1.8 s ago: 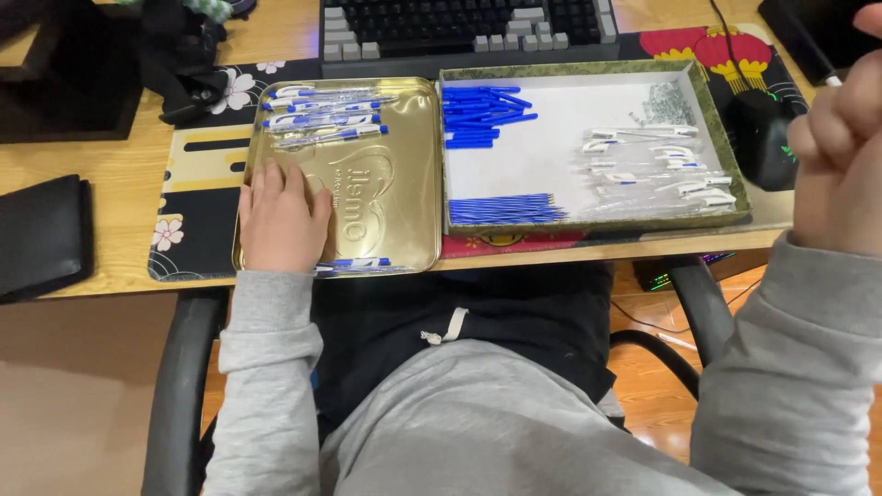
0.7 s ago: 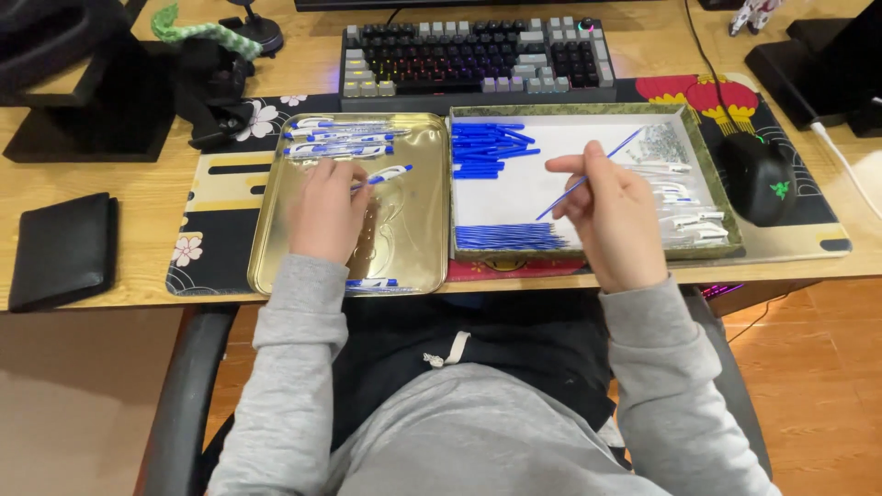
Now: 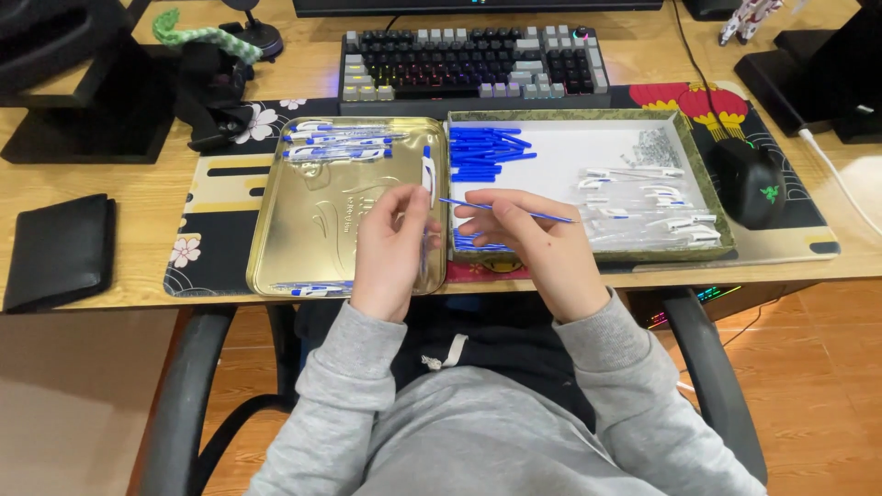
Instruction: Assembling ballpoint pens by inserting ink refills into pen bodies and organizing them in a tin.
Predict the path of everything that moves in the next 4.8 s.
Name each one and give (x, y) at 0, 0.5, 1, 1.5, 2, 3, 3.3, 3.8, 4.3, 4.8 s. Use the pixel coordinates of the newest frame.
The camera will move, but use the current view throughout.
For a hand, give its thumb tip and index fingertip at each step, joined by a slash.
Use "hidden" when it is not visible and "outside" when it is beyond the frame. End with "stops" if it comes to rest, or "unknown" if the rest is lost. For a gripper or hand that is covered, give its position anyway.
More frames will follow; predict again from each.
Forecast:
blue ink refill: (507, 209) (498, 215) (490, 223) (535, 203) (540, 187) (560, 116) (498, 122) (475, 156) (493, 154) (572, 147)
clear pen with white clip: (427, 204) (443, 219) (451, 219) (490, 239) (497, 264) (495, 284) (495, 281) (497, 279) (481, 254) (490, 182)
blue pen plunger: hidden hidden hidden hidden hidden (515, 128) (485, 140) hidden hidden hidden
left hand: (421, 190)/(433, 191) (435, 193)/(441, 188) (443, 195)/(437, 186) (491, 221)/(482, 196) (514, 251)/(497, 233) (514, 270)/(514, 263) (513, 267)/(515, 260) (513, 270)/(515, 256) (485, 233)/(489, 216) (433, 202)/(437, 186)
right hand: (492, 200)/(464, 197) (482, 209)/(456, 197) (476, 216)/(458, 208) (522, 187)/(503, 208) (512, 197)/(501, 202) (530, 131)/(539, 122) (500, 137)/(499, 140) (473, 170)/(475, 169) (480, 167)/(485, 175) (531, 174)/(517, 159)

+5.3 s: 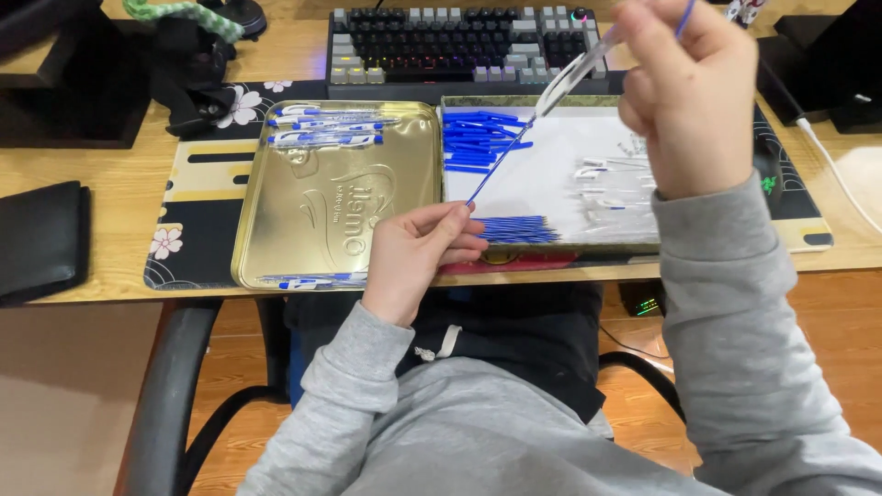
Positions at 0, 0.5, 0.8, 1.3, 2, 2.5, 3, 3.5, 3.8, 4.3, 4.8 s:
blue ink refill: (685, 19) (584, 117) (668, 78) (669, 112) (726, 123) (697, 184) (733, 146) (731, 108) (545, 195) (509, 217) (533, 187)
clear pen with white clip: (579, 69) (567, 133) (661, 78) (676, 113) (682, 140) (658, 213) hidden hidden hidden hidden hidden
clear pen with white clip: (320, 277) (320, 277) (320, 277) (320, 277) (320, 277) (350, 274) (341, 259) (383, 191) (446, 207) (458, 196) (491, 218)
blue ink refill: (499, 163) (497, 167) (499, 221) (503, 225) hidden hidden hidden hidden hidden hidden hidden
left hand: (468, 211)/(476, 206) (469, 210)/(475, 207) (457, 224)/(460, 216) (464, 232)/(467, 234) (428, 212)/(436, 206) (388, 264)/(378, 251) (364, 262)/(361, 261) (384, 189)/(389, 172) (431, 191)/(458, 162) (441, 188)/(440, 174) (491, 213)/(481, 184)
right hand: (618, 16)/(617, 37) (528, 120)/(526, 130) (619, 89)/(619, 101) (667, 129)/(681, 149) (696, 148)/(705, 144) (677, 218)/(673, 218) (691, 173)/(692, 176) (699, 94)/(655, 137) (519, 181)/(491, 191) (481, 208)/(460, 195) (520, 172)/(485, 195)

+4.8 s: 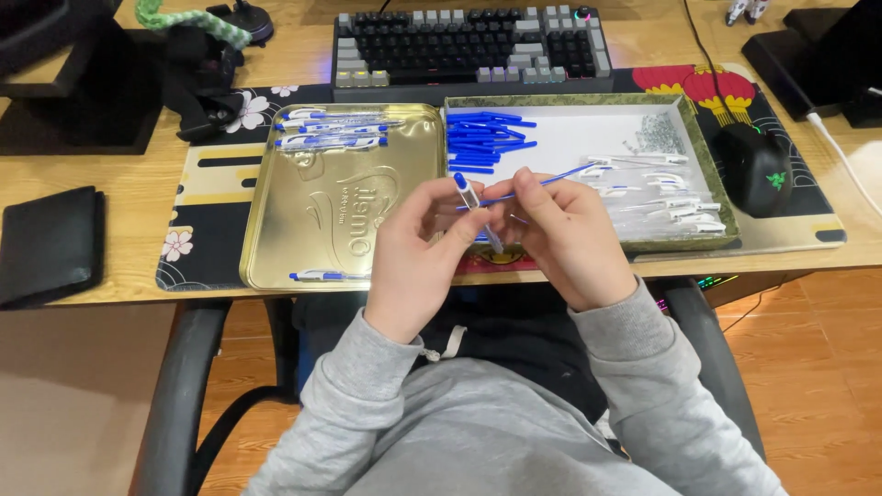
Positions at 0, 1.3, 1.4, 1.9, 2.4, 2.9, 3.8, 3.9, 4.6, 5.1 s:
blue ink refill: (531, 186) (593, 107) (549, 111) (491, 99) (514, 102) (596, 143) (681, 88) (618, 106) (674, 92) (680, 90)
clear pen with white clip: (478, 214) (503, 284) (500, 283) (490, 278) (470, 248) (509, 179) (641, 114) (585, 145) (677, 109) (684, 106)
blue pen plunger: hidden (527, 135) (501, 122) (473, 128) hidden hidden hidden hidden hidden hidden
blue ink refill: hidden hidden hidden hidden hidden hidden (505, 160) (505, 161) (504, 222) (504, 223)
left hand: (490, 213)/(479, 184) (522, 260)/(529, 244) (519, 262)/(525, 246) (515, 265)/(520, 249) (468, 225)/(471, 185) (444, 201)/(447, 187) (461, 207)/(468, 203) (461, 207)/(468, 202) (457, 230)/(460, 231) (456, 234)/(463, 230)
right hand: (517, 171)/(483, 195) (551, 130)/(552, 123) (525, 136)/(528, 122) (489, 131)/(487, 123) (500, 119)/(495, 126) (539, 180)/(527, 161) (644, 78)/(636, 83) (580, 108)/(558, 110) (665, 110)/(680, 138) (675, 110)/(698, 131)

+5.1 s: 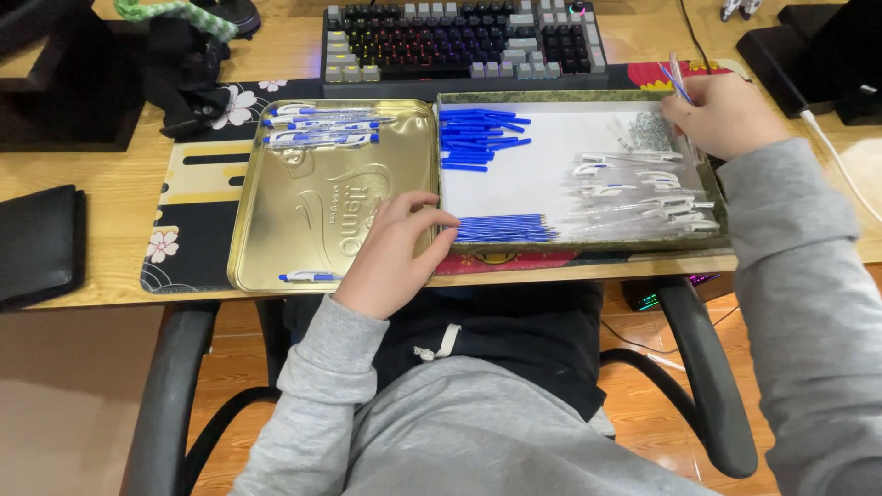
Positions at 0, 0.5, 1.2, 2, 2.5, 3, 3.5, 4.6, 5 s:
blue ink refill: (677, 85) (674, 160) (675, 170) (683, 139) (665, 143) (643, 117) (601, 153) (524, 218) (514, 217)
clear pen with white clip: (682, 103) (654, 205) hidden hidden hidden hidden hidden hidden hidden
clear pen with white clip: (328, 277) (328, 277) (328, 277) (340, 292) (355, 254) (404, 200) (484, 224) (450, 206) (457, 212)
left hand: (450, 233)/(458, 228) (422, 221)/(422, 192) (414, 231)/(414, 209) (344, 254)/(349, 269) (358, 252)/(362, 249) (399, 203)/(406, 197) (474, 234)/(484, 210) (451, 193)/(456, 192) (459, 196)/(461, 195)
right hand: (672, 105)/(694, 127) (660, 191)/(657, 191) (652, 192)/(648, 196) (646, 150)/(636, 176) (637, 154)/(616, 170) (604, 137)/(565, 153) (532, 182)/(525, 184) (481, 200)/(461, 195) (475, 206)/(462, 198)

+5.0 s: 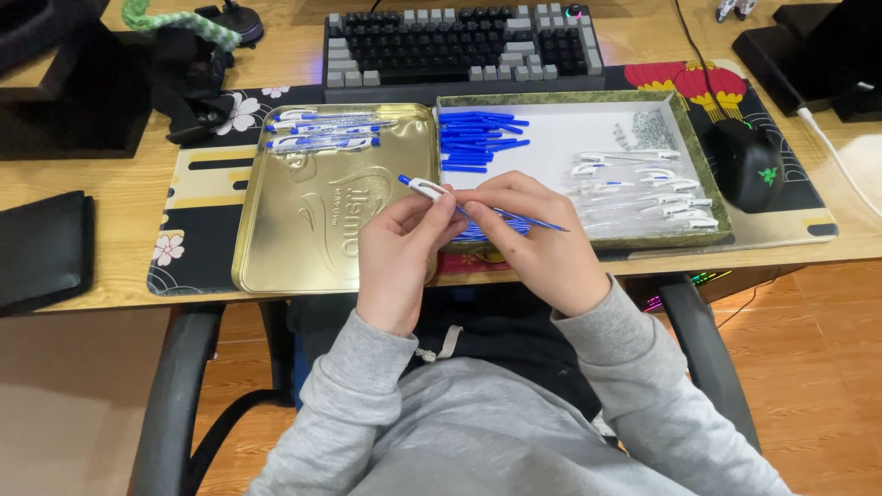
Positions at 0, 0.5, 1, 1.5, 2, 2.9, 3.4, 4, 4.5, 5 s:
blue ink refill: (510, 214) (539, 193) (569, 140) (591, 151) (546, 108) (491, 102) (546, 135) (608, 125) (747, 47) (624, 115)
clear pen with white clip: (448, 201) (471, 221) (476, 241) (492, 261) (500, 280) (489, 279) (461, 242) (514, 153) (637, 65) (581, 144)
blue pen plunger: hidden hidden hidden (526, 194) (487, 136) (470, 147) hidden hidden hidden hidden
left hand: (456, 194)/(459, 195) (487, 219)/(466, 200) (501, 227)/(482, 215) (513, 247)/(504, 234) (516, 251)/(524, 254) (498, 244)/(506, 233) (454, 209)/(448, 172) (445, 202)/(449, 200) (450, 214)/(457, 214) (459, 216)/(463, 219)
right hand: (472, 204)/(459, 196) (494, 198)/(483, 209) (547, 181)/(513, 158) (530, 171)/(510, 178) (508, 134)/(508, 125) (483, 125)/(484, 128) (517, 139)/(494, 137) (514, 156)/(501, 136) (652, 49)/(636, 57) (551, 125)/(533, 129)

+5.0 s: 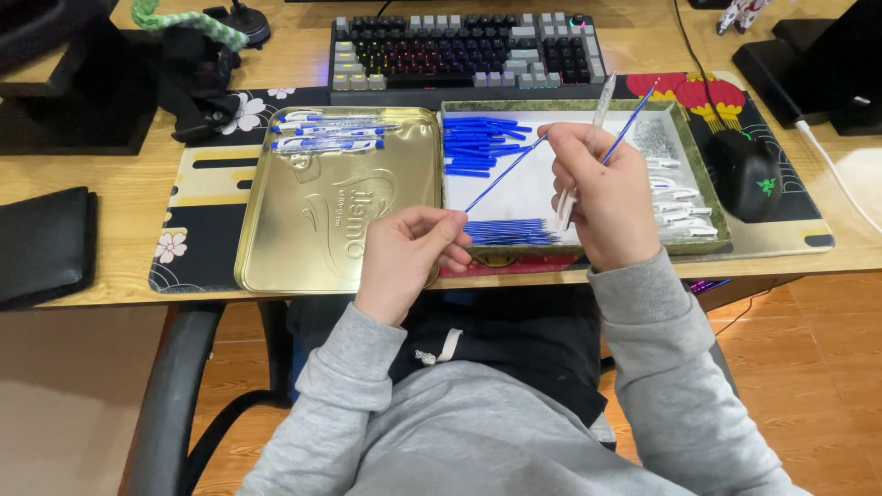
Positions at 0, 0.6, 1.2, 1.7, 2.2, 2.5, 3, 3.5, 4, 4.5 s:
blue ink refill: (628, 124) (682, 102) (671, 110) (664, 165) (669, 177) (677, 161) (653, 150) (646, 148) (585, 168) (561, 174)
clear pen with white clip: (586, 152) (692, 112) (682, 122) (648, 209) hidden hidden hidden hidden hidden hidden
blue ink refill: (503, 175) (500, 235) (501, 234) (504, 233) hidden hidden hidden hidden hidden hidden
left hand: (464, 220)/(467, 222) (466, 241)/(470, 248) (463, 237)/(470, 239) (463, 239)/(471, 240) (416, 212)/(426, 214) (349, 200)/(348, 186) (438, 228)/(438, 197) (439, 230)/(443, 204) (358, 196)/(347, 160) (352, 184)/(339, 152)
right hand: (556, 132)/(538, 135) (667, 130)/(671, 150) (678, 127)/(708, 151) (655, 197)/(665, 192) (655, 194)/(658, 198) (656, 170)/(711, 195) (630, 160)/(618, 176) (621, 159)/(602, 182) (568, 182)/(548, 192) (551, 191)/(537, 197)

